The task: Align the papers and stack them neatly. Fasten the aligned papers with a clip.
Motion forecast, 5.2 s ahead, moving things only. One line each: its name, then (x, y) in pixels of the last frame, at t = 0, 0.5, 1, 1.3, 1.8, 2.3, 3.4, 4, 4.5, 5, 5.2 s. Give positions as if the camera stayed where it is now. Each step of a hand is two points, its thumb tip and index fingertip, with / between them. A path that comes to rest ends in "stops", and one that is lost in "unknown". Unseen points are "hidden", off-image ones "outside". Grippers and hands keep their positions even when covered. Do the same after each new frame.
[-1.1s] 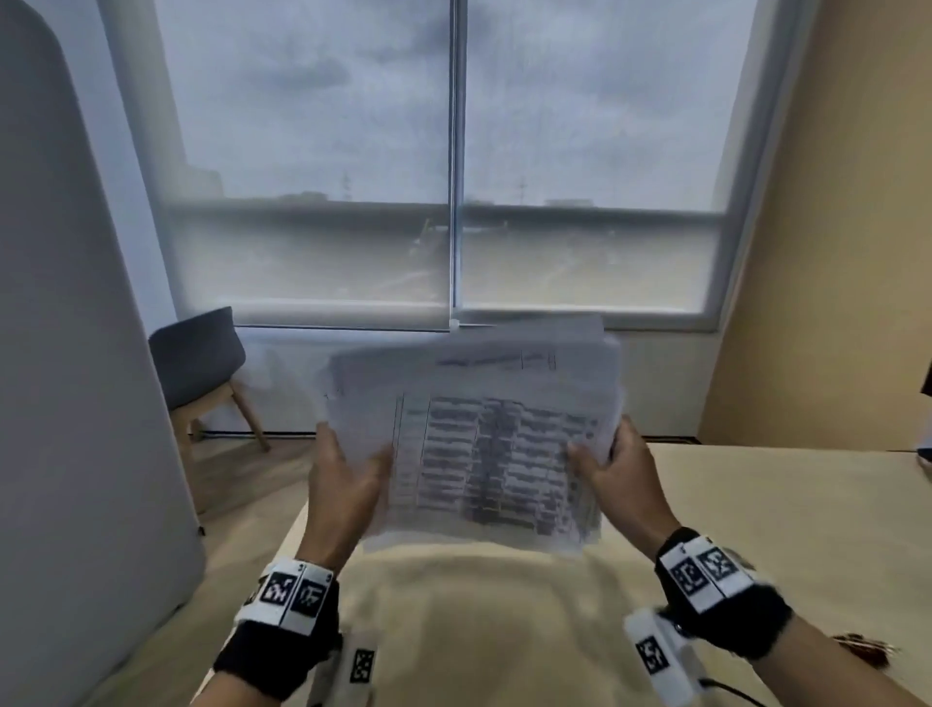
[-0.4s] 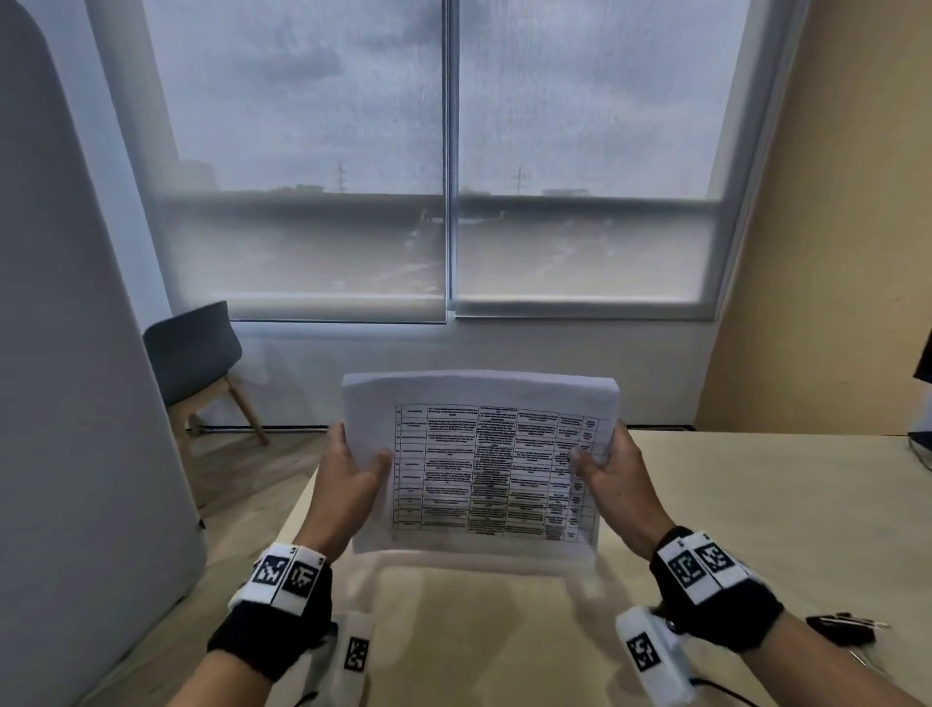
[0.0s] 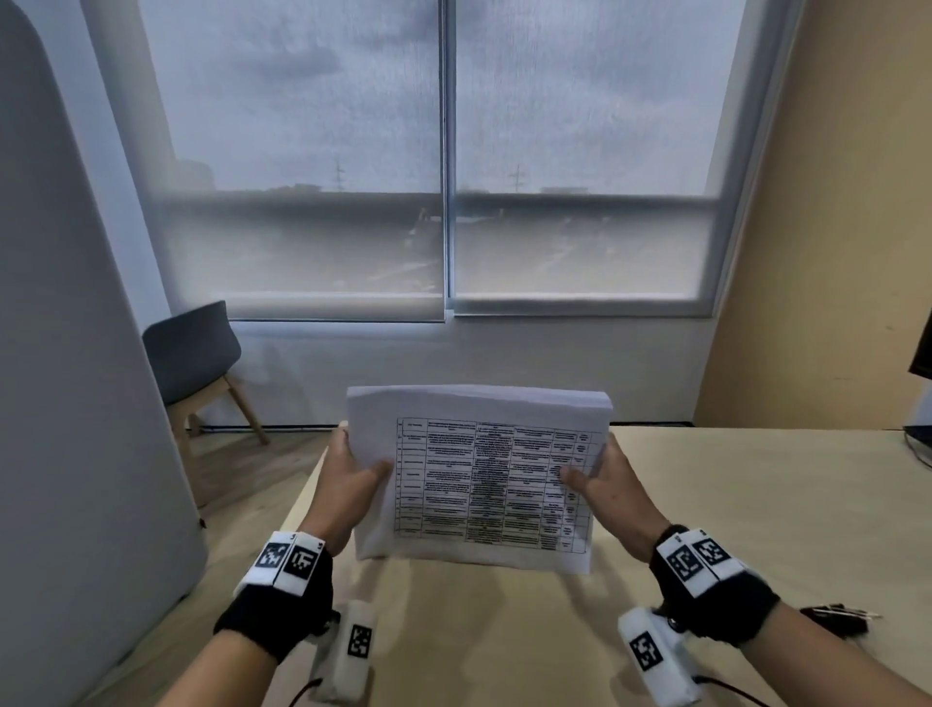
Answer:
stack of printed papers: (479, 477) (510, 428) (502, 437) (507, 409) (509, 452) (509, 456) (562, 473) (557, 483) (552, 485) (560, 482) (552, 485)
black binder clip: (836, 620) (836, 620) (836, 620) (836, 620) (836, 620) (836, 620) (864, 632) (819, 484) (653, 337) (597, 353) (574, 349)
left hand: (396, 459)/(374, 433) (414, 406)/(352, 325) (425, 394)/(426, 378) (436, 385)/(412, 382) (444, 438)/(431, 417) (442, 425)/(427, 410) (522, 416)/(515, 435) (514, 426)/(505, 451) (511, 430)/(506, 453) (527, 428)/(509, 448) (516, 423)/(503, 452)
right hand: (561, 470)/(566, 434) (575, 385)/(567, 368) (584, 399)/(607, 363) (582, 392)/(601, 372) (575, 446)/(577, 418) (583, 404)/(590, 387) (863, 617)/(899, 656) (787, 480)/(800, 465) (606, 355)/(585, 311) (567, 366)/(549, 334) (552, 368)/(528, 323)

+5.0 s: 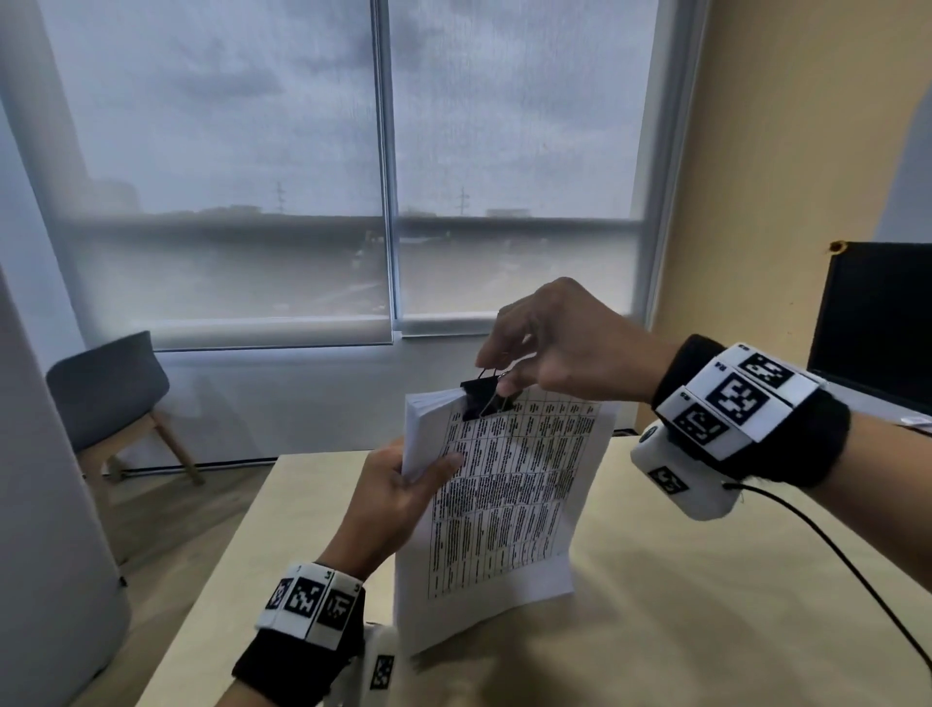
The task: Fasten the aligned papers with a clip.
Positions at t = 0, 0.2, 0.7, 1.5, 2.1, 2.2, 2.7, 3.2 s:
stack of printed papers: (498, 506) (490, 510) (485, 508) (457, 497) (435, 457) (436, 458) (449, 467) (448, 532)
black binder clip: (488, 395) (470, 391) (468, 390) (423, 379) (394, 360) (390, 363) (411, 365) (415, 449)
left hand: (464, 455)/(448, 476) (452, 450)/(441, 479) (451, 449)/(440, 478) (404, 435)/(401, 446) (385, 439)/(377, 432) (388, 445)/(382, 441) (390, 499)/(389, 472) (389, 552)/(381, 531)
right hand: (495, 393)/(477, 362) (481, 395)/(457, 352) (475, 473)/(433, 334) (524, 423)/(525, 400) (500, 449)/(513, 424) (505, 452)/(518, 424) (515, 492)/(517, 474) (515, 539)/(504, 538)

